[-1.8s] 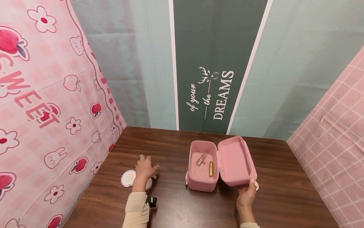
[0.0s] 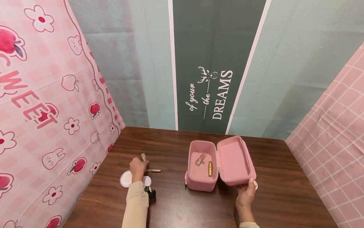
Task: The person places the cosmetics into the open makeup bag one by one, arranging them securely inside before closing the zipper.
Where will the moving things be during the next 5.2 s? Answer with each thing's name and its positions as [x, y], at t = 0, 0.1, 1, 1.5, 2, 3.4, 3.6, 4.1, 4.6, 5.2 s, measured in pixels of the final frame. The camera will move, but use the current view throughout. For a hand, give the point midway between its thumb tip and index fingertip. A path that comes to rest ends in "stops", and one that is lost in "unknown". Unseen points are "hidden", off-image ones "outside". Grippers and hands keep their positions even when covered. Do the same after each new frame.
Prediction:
small clear lip gloss tube with silver cap: [144, 158] [144, 158] [145, 156] [151, 155] [160, 154] [188, 146] [193, 147] [202, 149] [204, 153] [204, 159]
left hand: [147, 165] [147, 165] [148, 163] [154, 162] [164, 160] [192, 152] [197, 155] [205, 157] [208, 160] [209, 160]

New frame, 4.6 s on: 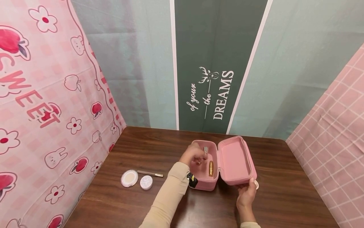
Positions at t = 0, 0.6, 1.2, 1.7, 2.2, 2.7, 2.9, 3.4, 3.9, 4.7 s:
small clear lip gloss tube with silver cap: [205, 153] [205, 159] [204, 162] stops
left hand: [209, 159] [210, 160] [209, 159] [207, 158] [200, 163] [191, 167] [189, 169] [180, 173] [169, 174] [158, 174]

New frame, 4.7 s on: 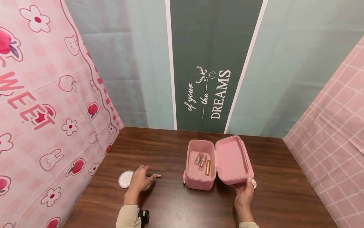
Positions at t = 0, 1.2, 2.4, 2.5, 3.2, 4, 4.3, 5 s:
slim gold makeup pencil: [150, 175] [149, 174] [152, 168] [152, 164] [151, 162] [162, 160] [167, 160] [175, 158]
left hand: [156, 175] [152, 175] [154, 172] [154, 169] [154, 166] [165, 164] [170, 164] [178, 161]

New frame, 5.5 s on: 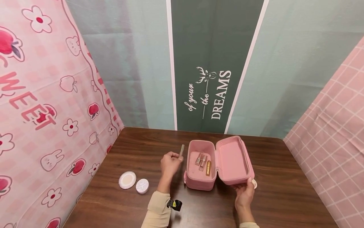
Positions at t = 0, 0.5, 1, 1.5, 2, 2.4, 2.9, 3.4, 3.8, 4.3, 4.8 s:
slim gold makeup pencil: [180, 156] [185, 157] [189, 156] [194, 156] [200, 155] [204, 155] [207, 157] [209, 161] [210, 164] stops
left hand: [184, 159] [188, 158] [192, 157] [198, 156] [204, 156] [207, 156] [211, 158] [212, 159] [214, 160] [212, 161] [211, 163]

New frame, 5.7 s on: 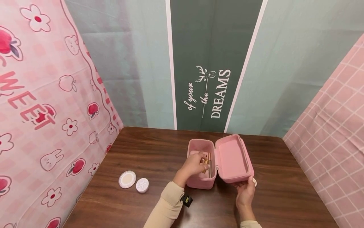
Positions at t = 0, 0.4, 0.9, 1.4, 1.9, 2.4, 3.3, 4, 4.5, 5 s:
left hand: [211, 166] [209, 168] [204, 170] [197, 172] [192, 177] [185, 176] [168, 179] [157, 184] [149, 186] [146, 185]

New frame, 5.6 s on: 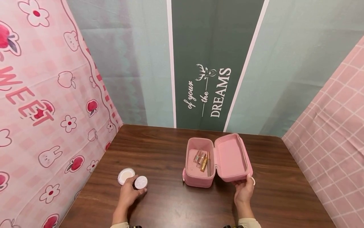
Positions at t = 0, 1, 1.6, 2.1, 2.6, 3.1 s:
small round jar with white lid: [140, 182] [145, 180] [146, 179] [156, 172] [162, 167] [168, 165]
left hand: [144, 185] [148, 183] [150, 183] [160, 175] [166, 170] [172, 168]

